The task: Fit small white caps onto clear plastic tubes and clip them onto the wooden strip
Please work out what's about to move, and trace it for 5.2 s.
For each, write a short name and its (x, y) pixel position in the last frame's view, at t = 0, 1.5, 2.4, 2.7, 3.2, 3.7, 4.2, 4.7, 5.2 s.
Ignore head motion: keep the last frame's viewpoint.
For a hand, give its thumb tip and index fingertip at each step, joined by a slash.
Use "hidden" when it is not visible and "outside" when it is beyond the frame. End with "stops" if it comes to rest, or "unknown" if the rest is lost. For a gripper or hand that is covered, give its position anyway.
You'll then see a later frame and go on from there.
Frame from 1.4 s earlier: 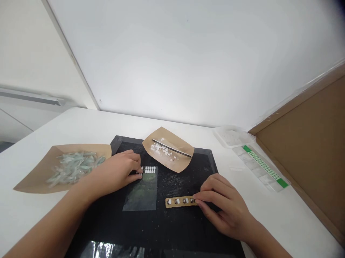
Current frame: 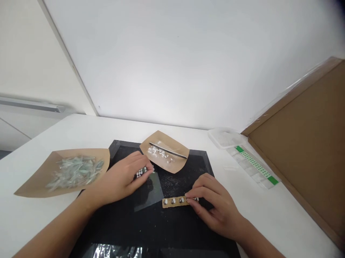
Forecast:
left hand: (150, 172)/(152, 174) (179, 201)/(184, 192) (190, 207)/(191, 198) (189, 201)/(190, 200) (187, 199)/(189, 203) (187, 198)/(189, 203) (187, 199)/(188, 204) (185, 199)/(189, 202) (184, 198)/(188, 204)
right hand: (192, 200)/(187, 197) (206, 190)/(205, 190) (200, 200)/(196, 202) (198, 200)/(194, 201) (196, 200)/(192, 200) (195, 199)/(194, 201) (195, 199)/(192, 200) (194, 198)/(193, 201) (195, 196)/(195, 202)

